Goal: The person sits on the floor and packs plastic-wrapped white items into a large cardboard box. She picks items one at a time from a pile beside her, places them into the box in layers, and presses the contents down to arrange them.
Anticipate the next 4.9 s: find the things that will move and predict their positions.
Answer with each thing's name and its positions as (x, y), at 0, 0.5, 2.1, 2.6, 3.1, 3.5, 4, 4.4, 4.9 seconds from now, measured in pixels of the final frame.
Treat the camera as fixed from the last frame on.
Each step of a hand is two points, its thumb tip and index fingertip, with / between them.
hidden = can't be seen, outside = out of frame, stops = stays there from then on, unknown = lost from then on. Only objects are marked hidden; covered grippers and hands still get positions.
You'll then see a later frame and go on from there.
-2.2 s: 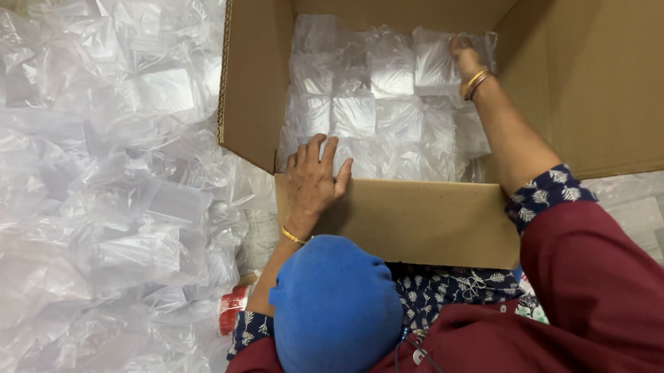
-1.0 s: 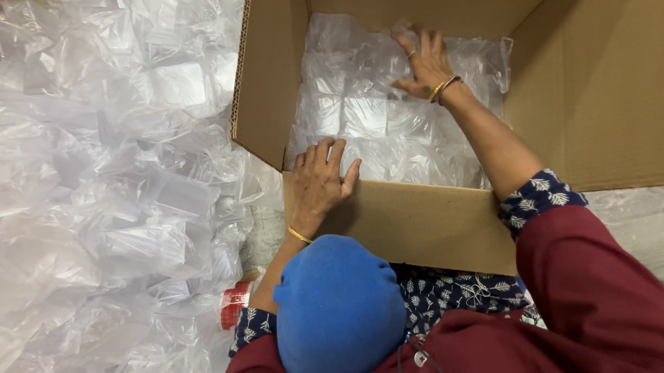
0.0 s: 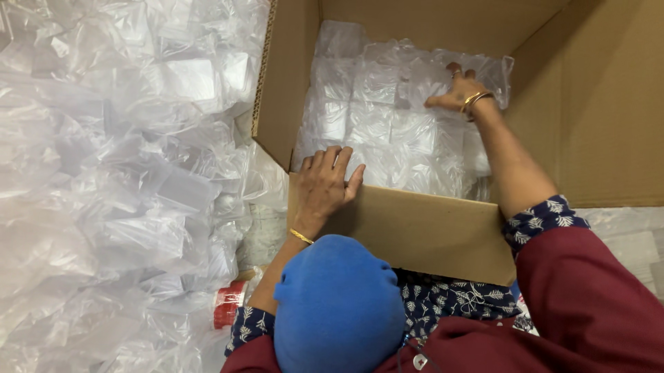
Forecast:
plastic-wrapped white container: hidden hidden hidden hidden hidden hidden hidden (245, 233) (334, 150)
left hand: (361, 167)/(348, 150) (364, 163)/(352, 150) (328, 133)/(326, 137) (330, 133)/(327, 137) (326, 164)/(310, 154) (306, 203)/(304, 193) (360, 198)/(355, 177) (277, 219)/(222, 215) (367, 188)/(344, 183)
right hand: (427, 109)/(453, 64) (361, 53)/(393, 17) unknown

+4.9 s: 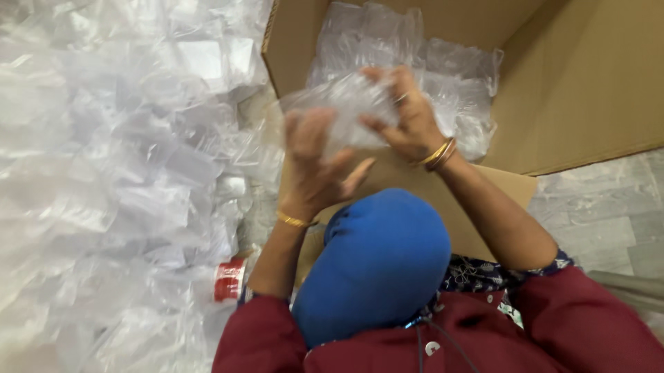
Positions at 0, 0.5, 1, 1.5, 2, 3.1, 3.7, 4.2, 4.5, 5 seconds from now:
plastic-wrapped white container: (337, 106) (412, 100) (411, 114) stops
plastic-wrapped white container: (233, 189) (260, 166) (189, 182) (422, 24) (414, 43) stops
plastic-wrapped white container: hidden hidden hidden hidden hidden hidden (150, 171) (348, 102) (356, 109) (351, 117)
left hand: (365, 159)/(344, 150) (285, 177)/(264, 149) (216, 161)/(168, 164) (360, 128)/(346, 124) (356, 135)/(346, 142) (256, 159)/(247, 141) (189, 200)/(132, 196) (350, 128)/(327, 104) stops
right hand: (365, 120)/(372, 70) (408, 74)/(435, 54) (363, 91)/(376, 36) (442, 6)/outside (392, 58)/(408, 36) (386, 111)/(382, 96) (406, 97)/(375, 81) (434, 81)/(436, 54) (420, 95)/(398, 95) (411, 104)/(405, 83)

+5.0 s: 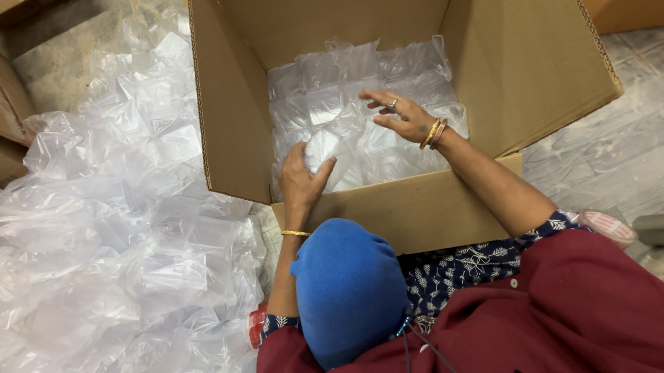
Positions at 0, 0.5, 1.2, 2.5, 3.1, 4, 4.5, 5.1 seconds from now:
plastic-wrapped white container: (327, 145) (327, 147) (327, 144) (326, 143) (327, 144) (418, 91) (433, 140) (416, 158)
left hand: (332, 159)/(305, 145) (333, 160)/(305, 145) (332, 160)/(305, 146) (331, 162)/(305, 146) (332, 162)/(305, 146) (340, 158)/(319, 134) (320, 163)/(306, 149) (273, 240)/(253, 227)
right hand: (378, 115)/(367, 96) (380, 108)/(368, 115) (375, 114)/(371, 107) (383, 101)/(380, 78) (388, 99)/(372, 101) (435, 86)/(430, 68) (431, 160)/(416, 140) (386, 127)/(380, 128)

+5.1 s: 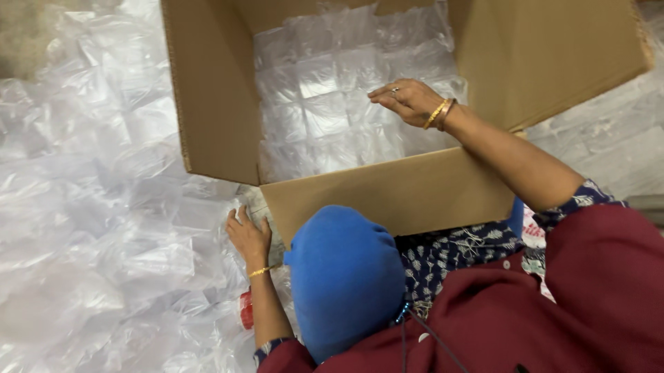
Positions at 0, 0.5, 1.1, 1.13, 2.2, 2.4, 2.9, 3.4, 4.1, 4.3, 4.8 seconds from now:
plastic-wrapped white container: (205, 216) (210, 216) (212, 210) (213, 209) (187, 233) hidden (350, 66) (359, 60) (337, 81) (334, 79) (334, 91)
left hand: (263, 218)/(241, 205) (258, 217)/(228, 201) (253, 213)/(221, 195) (253, 213)/(220, 196) (238, 220)/(172, 248) (277, 177)/(221, 172) (372, 99)/(348, 44) (337, 83)/(322, 66) (339, 93)/(312, 59) (328, 87)/(299, 55) (320, 85)/(325, 81)
right hand: (381, 102)/(374, 102) (375, 111)/(360, 87) (373, 110)/(360, 82) (373, 110)/(360, 82) (364, 122)/(354, 94) (353, 114)/(315, 57) (369, 48)/(346, 56) (387, 39)/(358, 39) (355, 93)/(340, 57) (350, 87)/(340, 44) (339, 123)/(342, 58)

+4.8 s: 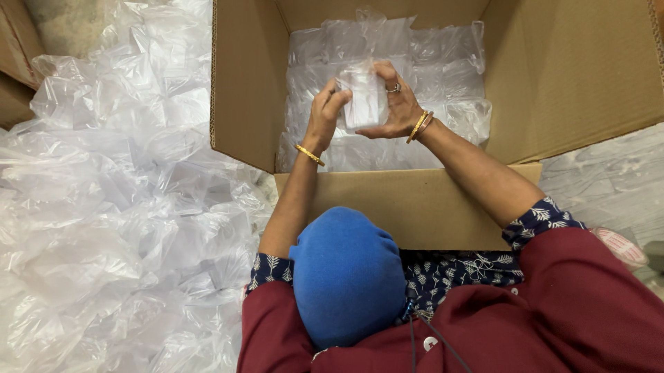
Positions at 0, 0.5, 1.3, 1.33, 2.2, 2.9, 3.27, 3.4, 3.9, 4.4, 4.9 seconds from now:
plastic-wrapped white container: (362, 98) (365, 100) (373, 113) (373, 113) (392, 87) (437, 105) (434, 109) stops
plastic-wrapped white container: hidden hidden hidden hidden hidden hidden (223, 214) (228, 224) (327, 152) (456, 61) (430, 71)
plastic-wrapped white container: hidden hidden hidden hidden hidden hidden (157, 125) (157, 125) (157, 125) (158, 124) (198, 100)
left hand: (348, 93)/(353, 89) (352, 98)/(345, 69) (352, 120)/(362, 74) (354, 121)/(363, 74) (375, 122)/(356, 65) (216, 179)/(189, 184) (278, 183)/(242, 165) (299, 191)/(270, 161) (339, 193)/(296, 161) (193, 117)/(142, 116) (236, 109)/(168, 80)
right hand: (361, 131)/(373, 69) (356, 136)/(362, 76) (354, 134)/(363, 100) (354, 135)/(362, 103) (412, 86)/(407, 53) (431, 117)/(432, 77) (442, 101)/(441, 72) (442, 98)/(442, 71) (351, 196)/(331, 120) (455, 31)/(479, 4) (386, 65)/(392, 7)

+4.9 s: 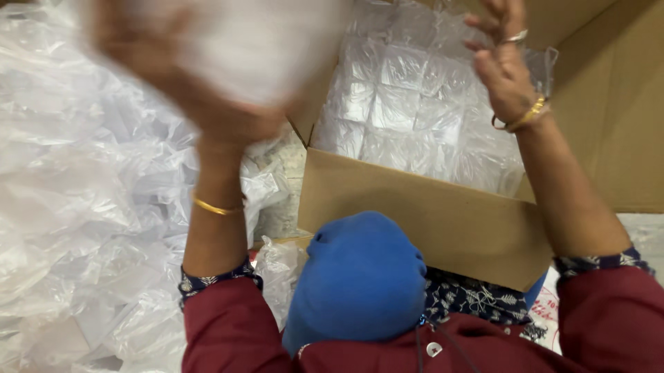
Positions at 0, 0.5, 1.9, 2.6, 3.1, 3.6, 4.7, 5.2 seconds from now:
plastic-wrapped white container: (254, 47) (533, 45) (505, 48) (505, 48) (505, 48) (505, 48) hidden hidden
left hand: (291, 70)/(233, 12) (188, 43)/(144, 24) (413, 146)/(411, 96) (342, 172)/(326, 169) (289, 181)/(265, 150) (275, 188)/(258, 167) (270, 182)/(252, 162) (268, 180)/(250, 161)
right hand: (455, 68)/(482, 6) (564, 14)/(589, 10) (534, 125)/(541, 118) (498, 161)/(522, 154) (513, 185)/(518, 161) (517, 183)/(524, 166) (512, 183)/(515, 129) (522, 197)/(524, 176)

